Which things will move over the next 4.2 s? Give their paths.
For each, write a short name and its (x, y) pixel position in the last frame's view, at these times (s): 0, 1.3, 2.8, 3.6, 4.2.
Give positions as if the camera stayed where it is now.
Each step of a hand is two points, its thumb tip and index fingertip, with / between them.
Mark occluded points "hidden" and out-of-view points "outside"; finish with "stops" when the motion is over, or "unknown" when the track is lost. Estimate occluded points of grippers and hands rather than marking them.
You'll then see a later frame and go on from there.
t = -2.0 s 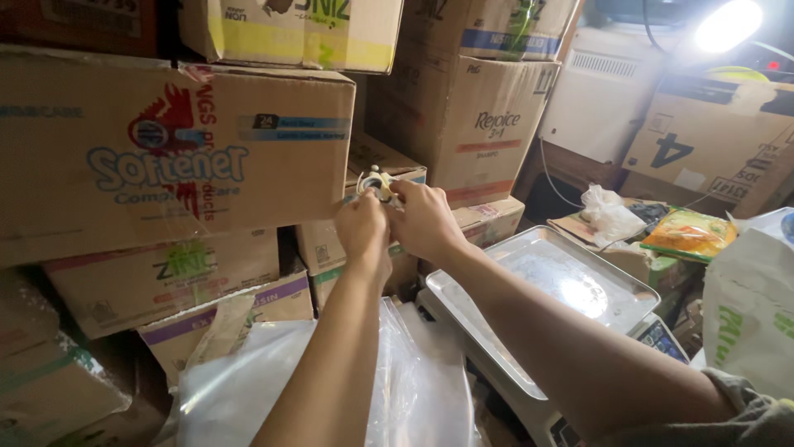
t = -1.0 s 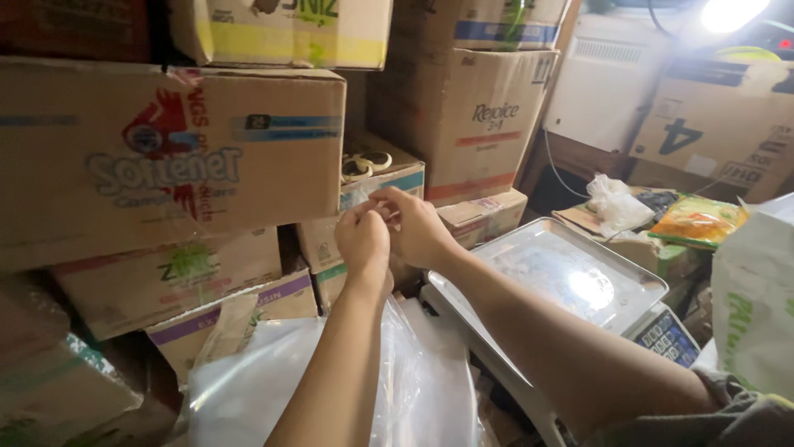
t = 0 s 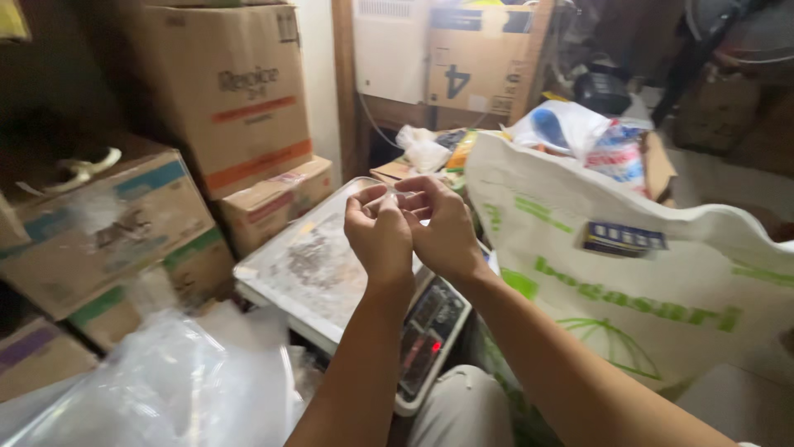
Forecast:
white flour sack with green umbrella print: (614, 286) (656, 330) (661, 362) outside outside
left hand: (387, 200)/(383, 188) (655, 201)/(637, 218) (654, 230)/(657, 262) (650, 295)/(648, 331) (605, 265)/(532, 216)
right hand: (402, 212)/(400, 186) (685, 251)/(668, 250) (733, 283)/(708, 271) (724, 344)/(702, 332) (722, 266)/(754, 238)

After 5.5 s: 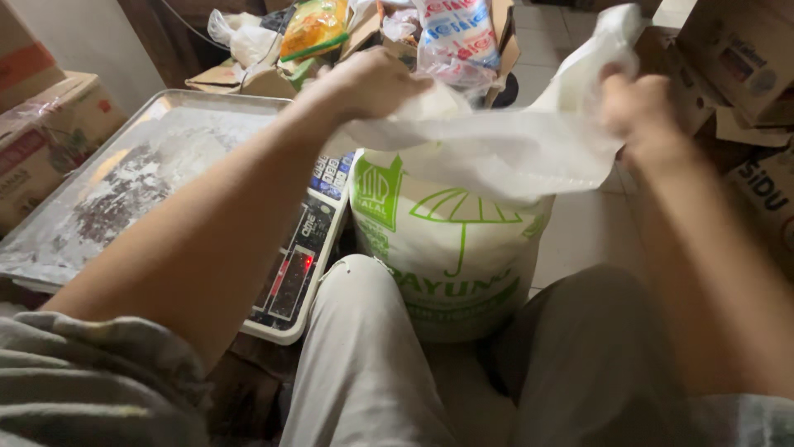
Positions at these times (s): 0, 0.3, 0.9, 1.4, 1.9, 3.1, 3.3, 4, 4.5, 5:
white flour sack with green umbrella print: (457, 205) (460, 187) (459, 180) (453, 179) (450, 184) (455, 185) (455, 190) (447, 195) (451, 203) (458, 209)
left hand: (426, 83)/(400, 99) (345, 42)/(350, 75) outside/(314, 29) (352, 66)/outside (343, 74)/(284, 63) (323, 100)/(339, 98) (315, 96)/(332, 98) (328, 78)/(318, 103) (355, 144)/(339, 157) (353, 130)/(373, 122)
right hand: (604, 76)/(606, 90) (688, 96)/(663, 101) (642, 153)/(614, 133) (646, 125)/(662, 97) (554, 148)/(595, 74) (644, 84)/(616, 110) (641, 92)/(620, 116) (711, 91)/(688, 121) (601, 137)/(571, 148) (577, 207)/(564, 173)

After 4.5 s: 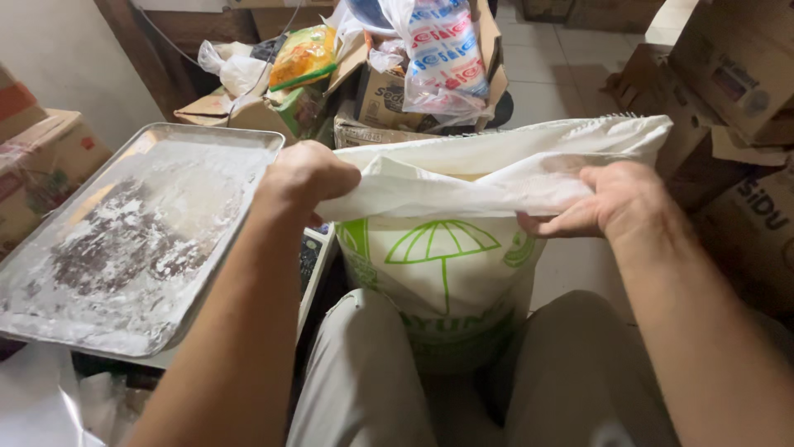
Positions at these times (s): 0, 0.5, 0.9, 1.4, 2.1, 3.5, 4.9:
white flour sack with green umbrella print: (444, 236) (451, 240) (462, 247) (454, 248) (455, 238) (454, 223) (456, 220)
left hand: (344, 179)/(328, 191) (343, 161)/(364, 153) (357, 178)/(365, 157) (337, 191)/(305, 194) (355, 133)/(356, 157) (364, 141)/(361, 161) (347, 172)/(362, 161)
right hand: (596, 168)/(567, 177) (573, 239)/(559, 204) (533, 255)/(515, 229) (630, 202)/(646, 198) (562, 137)/(570, 141) (640, 132)/(628, 158) (531, 265)/(500, 239)

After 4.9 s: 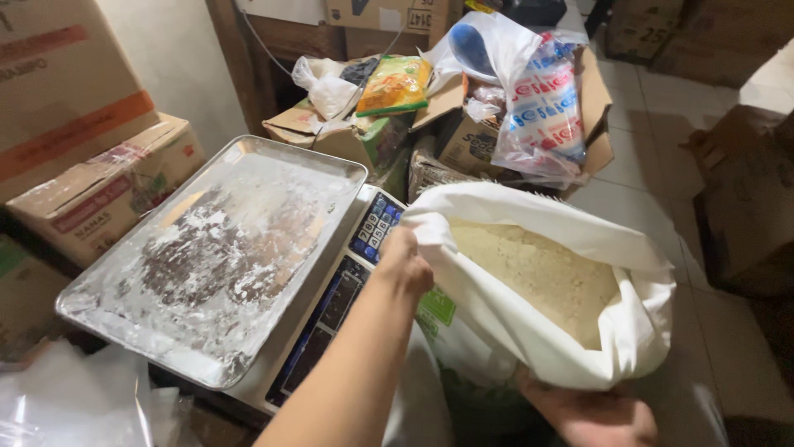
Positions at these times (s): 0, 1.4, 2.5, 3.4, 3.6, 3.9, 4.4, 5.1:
white flour sack with green umbrella print: (527, 292) (526, 275) (526, 288) (525, 294) (528, 294) (541, 287) (548, 293) (532, 296)
left hand: (414, 220)/(430, 209) (475, 171)/(458, 185) (481, 165)/(436, 157) (465, 174)/(456, 193) (473, 169)/(464, 185) (467, 213)/(418, 224) (451, 271)/(441, 281) (410, 288)/(422, 273)
right hand: (610, 360)/(574, 321) (608, 220)/(630, 216) (655, 190)/(638, 208) (640, 230)/(620, 239) (650, 235)/(627, 244) (707, 275)/(692, 304) (609, 315)/(575, 314) (620, 357)/(578, 317)

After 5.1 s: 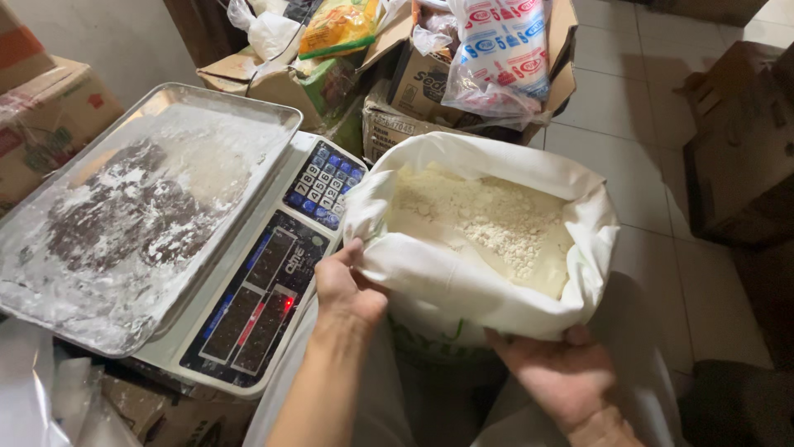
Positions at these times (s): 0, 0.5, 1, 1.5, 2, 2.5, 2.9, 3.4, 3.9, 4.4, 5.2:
white flour sack with green umbrella print: (478, 248) (475, 247) (453, 293) stops
left hand: (356, 240)/(373, 225) (340, 233)/(361, 223) (503, 257)/(475, 227) (449, 228)/(453, 228) (425, 216)/(435, 164) (291, 258)/(263, 168) outside unknown
right hand: (567, 311)/(531, 271) (625, 273)/(619, 257) (482, 186)/(466, 187) (477, 133)/(472, 120) (469, 144)/(472, 181) (246, 156)/(156, 85) outside unknown

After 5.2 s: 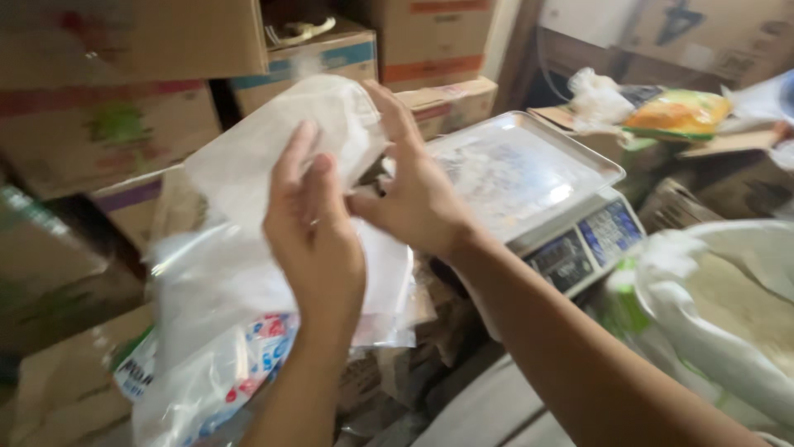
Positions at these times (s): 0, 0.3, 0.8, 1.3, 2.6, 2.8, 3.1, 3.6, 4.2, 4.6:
translucent white plastic scoop: (283, 151) (532, 132) outside (792, 318) (731, 320) stops
clear plastic bag: (317, 229) (317, 229) (317, 229) (317, 229) (317, 229) (317, 229) (317, 229) (317, 229) (335, 203) (415, 167)
left hand: (328, 164)/(314, 127) (614, 156)/(540, 96) outside/(778, 247) (721, 373)/(685, 285) (640, 294)/(636, 304) (566, 291)/(581, 272) (456, 255)/(463, 239) (320, 231)/(318, 218) (326, 238)/(321, 220) (382, 203)/(389, 157)
right hand: (344, 199)/(377, 91) (567, 180)/(646, 128) outside (765, 335)/outside outside (673, 258)/(677, 258) (510, 235)/(515, 219) (353, 240)/(347, 225) (341, 240)/(342, 228) (437, 230)/(430, 183)

